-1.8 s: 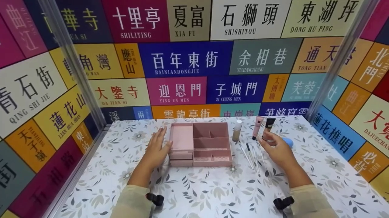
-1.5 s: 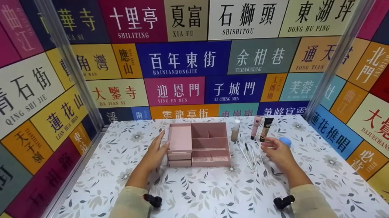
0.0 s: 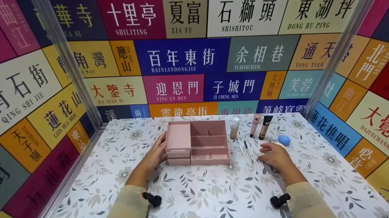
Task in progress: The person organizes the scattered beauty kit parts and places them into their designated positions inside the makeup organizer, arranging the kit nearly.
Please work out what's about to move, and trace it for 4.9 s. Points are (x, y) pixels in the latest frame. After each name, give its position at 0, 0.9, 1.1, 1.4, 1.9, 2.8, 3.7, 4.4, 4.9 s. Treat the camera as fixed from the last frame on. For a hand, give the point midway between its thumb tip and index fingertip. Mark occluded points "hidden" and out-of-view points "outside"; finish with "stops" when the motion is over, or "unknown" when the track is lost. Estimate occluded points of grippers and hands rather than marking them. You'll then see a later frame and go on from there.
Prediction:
thin white makeup brush: (262, 157) (262, 157) (260, 153) (256, 146) (237, 141) (193, 130) (172, 130) (170, 135) (169, 135)
right hand: (262, 149) (265, 147) (264, 143) (259, 140) (240, 137) (194, 123) (176, 124) (176, 128) (177, 124)

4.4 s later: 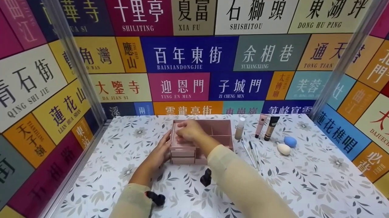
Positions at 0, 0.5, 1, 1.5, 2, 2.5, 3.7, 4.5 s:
right hand: (180, 127) (182, 123) (196, 128) (218, 133) (245, 133) (259, 133) (262, 148) (262, 151)

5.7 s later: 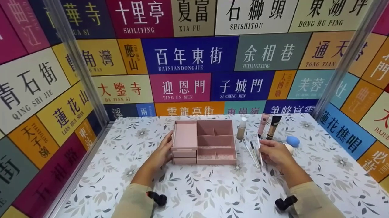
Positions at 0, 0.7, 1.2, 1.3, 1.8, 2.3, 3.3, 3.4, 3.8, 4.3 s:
white makeup brush: (260, 151) (239, 146) (223, 143) (218, 141) (203, 135) (194, 129) (181, 132) (181, 132) (177, 135) (188, 136)
right hand: (262, 141) (242, 138) (226, 135) (222, 134) (206, 126) (198, 120) (185, 125) (185, 125) (186, 124) (191, 119)

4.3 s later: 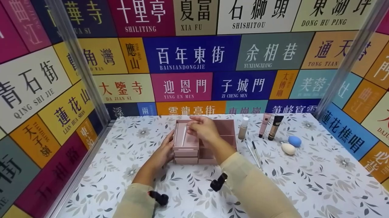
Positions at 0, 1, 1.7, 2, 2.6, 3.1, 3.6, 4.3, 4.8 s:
right hand: (192, 118) (225, 130) (256, 133) (259, 134) (263, 140) (261, 144) (261, 148) stops

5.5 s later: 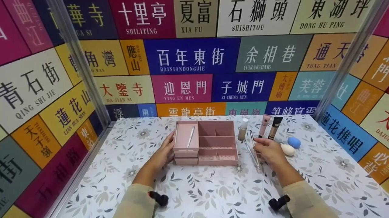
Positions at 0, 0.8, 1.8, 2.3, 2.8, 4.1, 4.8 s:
slim dark-tipped makeup brush: (254, 146) (231, 143) (199, 130) (190, 128) (184, 134) (188, 135) (188, 135)
right hand: (257, 139) (235, 134) (201, 123) (193, 122) (193, 122) (219, 131) (245, 133)

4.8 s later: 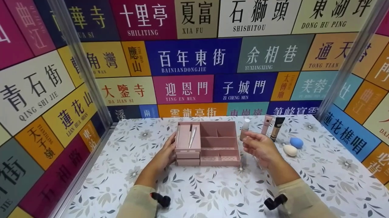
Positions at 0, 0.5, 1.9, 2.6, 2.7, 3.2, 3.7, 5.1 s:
white makeup brush with silver ferrule: hidden (254, 155) (254, 155) (255, 155) (256, 154) (253, 149) (247, 146) (208, 142)
right hand: (247, 133) (255, 136) (256, 148) (258, 150) (259, 149) (257, 141) (251, 139) (213, 136)

